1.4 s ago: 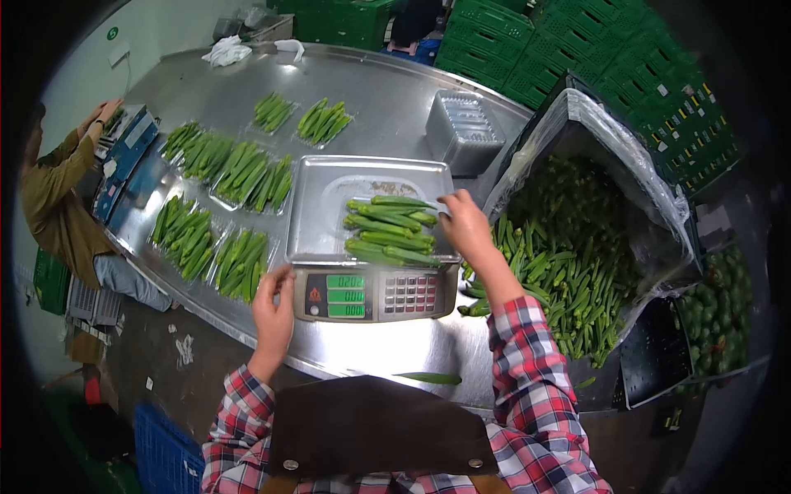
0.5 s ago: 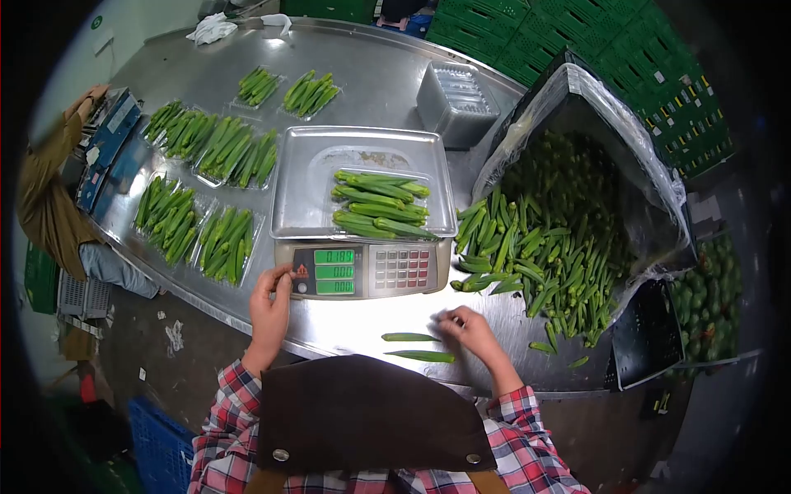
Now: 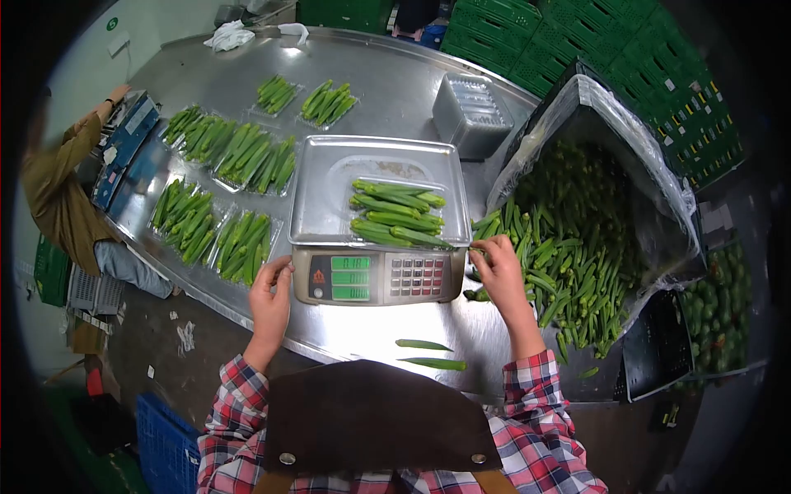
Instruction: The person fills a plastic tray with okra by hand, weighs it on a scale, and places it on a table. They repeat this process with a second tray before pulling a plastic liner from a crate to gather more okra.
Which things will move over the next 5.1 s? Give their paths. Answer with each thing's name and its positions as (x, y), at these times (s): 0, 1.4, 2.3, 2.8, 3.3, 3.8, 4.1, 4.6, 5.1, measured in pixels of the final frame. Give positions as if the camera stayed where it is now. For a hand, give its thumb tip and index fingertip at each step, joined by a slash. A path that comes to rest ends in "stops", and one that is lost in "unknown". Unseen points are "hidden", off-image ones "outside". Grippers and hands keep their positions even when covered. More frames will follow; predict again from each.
clear plastic tray of okra: (398, 215) (189, 157) (149, 199) stops
clear plastic tray: hidden hidden hidden (435, 101) (540, 342) (517, 363) (533, 360) (529, 364) (527, 363)
slender okra pod: (423, 345) (423, 345) (423, 345) (423, 345) (434, 346) (433, 329) (487, 354) (469, 364) (469, 364)
thick okra pod: (434, 363) (434, 363) (434, 363) (434, 363) (434, 363) (449, 332) (493, 367) (474, 375) (474, 375)
pair of okra pods: hidden hidden hidden hidden hidden (575, 356) (554, 349) (573, 315) (473, 357)
left hand: (286, 271)/(289, 261) (161, 193)/(169, 187) (128, 225)/(127, 226) (156, 203)/(157, 190) (423, 364)/(429, 339) (444, 350)/(453, 329) (492, 362)/(508, 349) (484, 369)/(500, 350) (492, 365)/(505, 348)
right hand: (473, 256)/(475, 246) (334, 161)/(334, 150) (465, 120)/(471, 113) (453, 126)/(458, 121) (537, 367)/(542, 366) (528, 385)/(535, 377) (555, 364)/(563, 349) (581, 327)/(590, 317) (569, 313)/(581, 302)

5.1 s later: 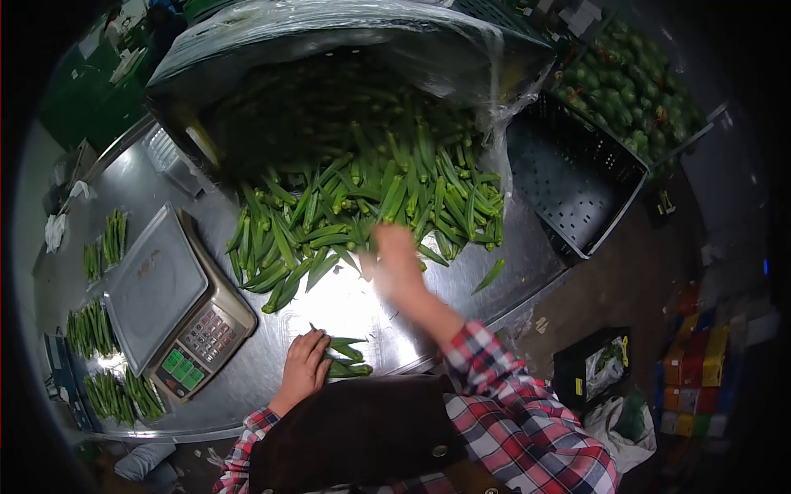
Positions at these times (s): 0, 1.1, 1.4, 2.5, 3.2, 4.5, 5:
clear plastic tray: (358, 343) (332, 352) (314, 350) (319, 351) (234, 310) (166, 289) (166, 289)
thick okra pod: (349, 370) (349, 370) (349, 370) (349, 370) (260, 337) hidden hidden
handful of okra pods: hidden (433, 207) (321, 334) (314, 337) hidden hidden hidden
left hand: (329, 364)/(327, 341) (309, 370)/(289, 337) (278, 358)/(262, 331) (312, 377)/(279, 348) (193, 385)/(180, 364) (229, 410)/(235, 399) (231, 407)/(237, 397)
right hand: (358, 260)/(374, 231) (435, 230)/(431, 183) (345, 349)/(310, 311) (395, 326)/(400, 311) (278, 304)/(283, 302) (197, 301)/(200, 291) (214, 351)/(216, 343)

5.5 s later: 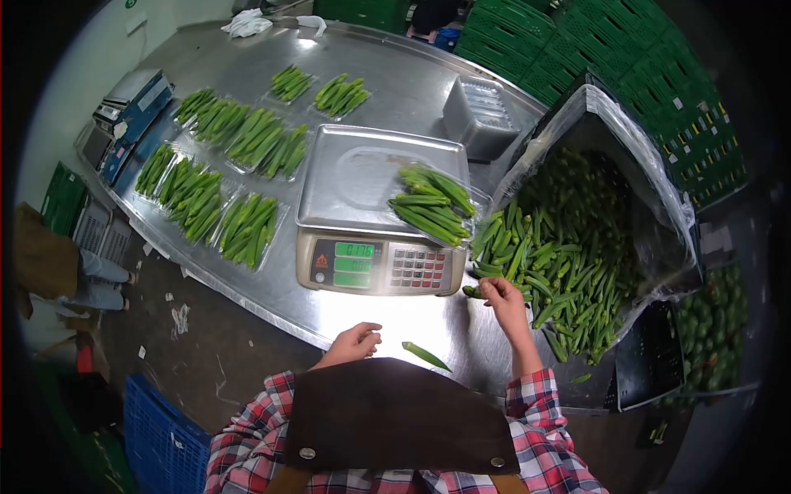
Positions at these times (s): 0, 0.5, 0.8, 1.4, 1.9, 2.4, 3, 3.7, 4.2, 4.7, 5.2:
clear plastic tray: (435, 205) (437, 206) (434, 230) (214, 193) (165, 179) (160, 177) (175, 185) stops
clear plastic tray: hidden hidden hidden hidden hidden (481, 103) (421, 224) (442, 334) (476, 365) (498, 362) (529, 366)
okra pod: (426, 356) (426, 356) (426, 356) (426, 356) (426, 356) (426, 356) (426, 356) (482, 341) hidden hidden hidden
pair of okra pods: hidden hidden hidden hidden hidden hidden hidden hidden (531, 335) (472, 358) (465, 358)
left hand: (377, 337)/(379, 331) (376, 336)/(379, 329) (351, 290)/(358, 278) (172, 216)/(189, 211) (139, 197)/(147, 198) (140, 197)/(141, 210) (341, 203)/(344, 184) (418, 307)/(419, 293) (457, 351)/(454, 336) (479, 351)/(471, 334) (516, 352)/(518, 339)
right hand: (484, 283)/(481, 284) (474, 247)/(469, 248) (478, 268)/(471, 263) (394, 206)/(389, 202) (468, 121)/(481, 111) (494, 124)/(493, 122) (462, 282)/(459, 270) (492, 353)/(493, 348) (552, 356)/(565, 343) (537, 367)/(548, 349) (582, 333)/(610, 317)

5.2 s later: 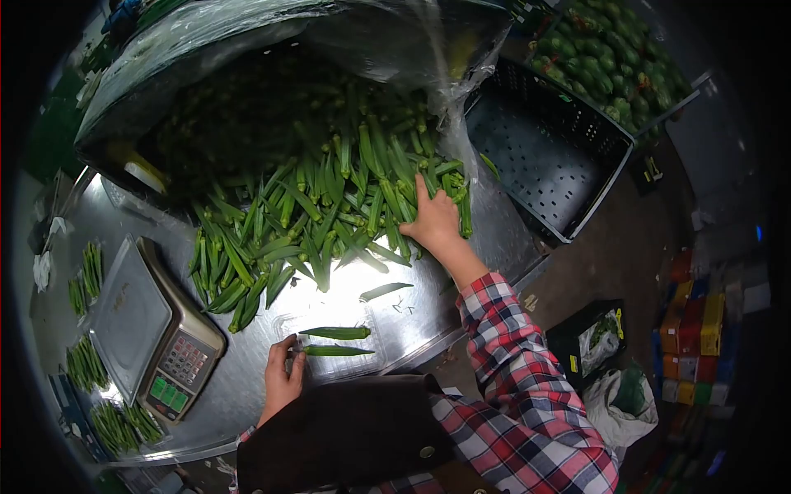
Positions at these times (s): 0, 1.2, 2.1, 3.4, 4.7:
clear plastic tray: (347, 342) (328, 358) (331, 358) (320, 356) (320, 356)
handful of okra pods: (414, 204) (312, 343) (333, 350) (317, 343) hidden
left hand: (301, 356)/(294, 339) (314, 380)/(282, 347) (330, 363)/(324, 338) (269, 350)/(260, 335) (187, 422)/(180, 408)
right hand: (398, 232)/(422, 175) (338, 363)/(305, 346) (398, 263)/(404, 244) (401, 291)/(402, 281) (200, 311)/(207, 302)

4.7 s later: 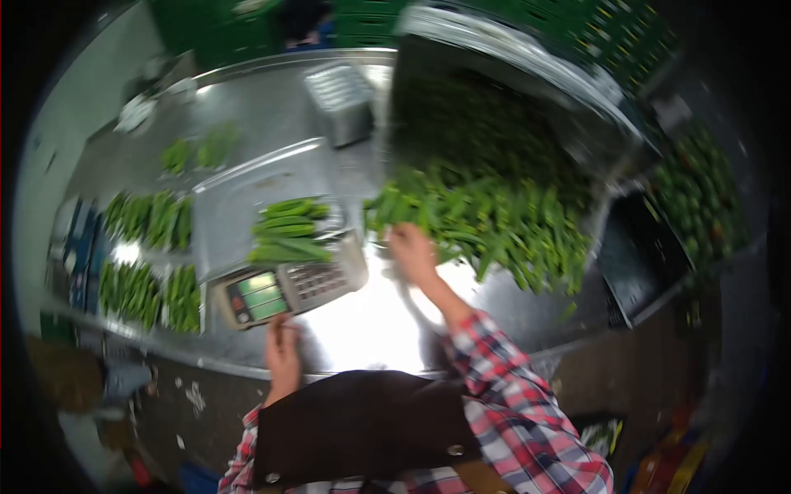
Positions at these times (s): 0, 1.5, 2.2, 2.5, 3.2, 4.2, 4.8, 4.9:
clear plastic tray: (297, 231) (288, 252) (127, 215) stops
clear plastic tray: hidden hidden hidden hidden (331, 85) (335, 85) (320, 85) (309, 84)
left hand: (287, 331)/(283, 314) (204, 300)/(239, 291) (105, 245)/(110, 242) (105, 234)/(110, 234) (103, 239)/(104, 241) (116, 239)/(114, 233) (102, 235)/(98, 232) (107, 229)/(103, 225)
right hand: (390, 239)/(393, 237) (334, 265)/(332, 270) (284, 186)/(291, 183) (307, 147)/(314, 149) (338, 110)/(337, 103) (340, 107)/(344, 106) (330, 101)/(330, 98) (326, 101)/(324, 96)

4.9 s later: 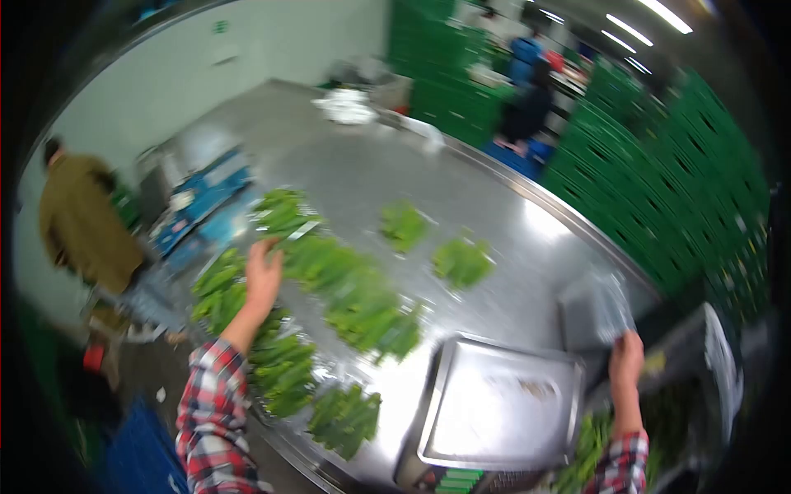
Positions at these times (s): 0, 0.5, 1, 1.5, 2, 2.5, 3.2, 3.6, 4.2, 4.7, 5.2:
clear plastic tray: (611, 308) outside outside outside outside outside outside outside outside outside outside
small okra pod: hidden hidden outside (636, 489) (636, 489) (636, 489) (636, 489) (636, 489) hidden hidden hidden
left hand: (277, 255)/(273, 242) outside outside outside outside outside outside outside outside outside outside
right hand: (618, 343)/(621, 339) outside outside outside outside/(644, 490) outside/(639, 493) outside outside outside outside outside

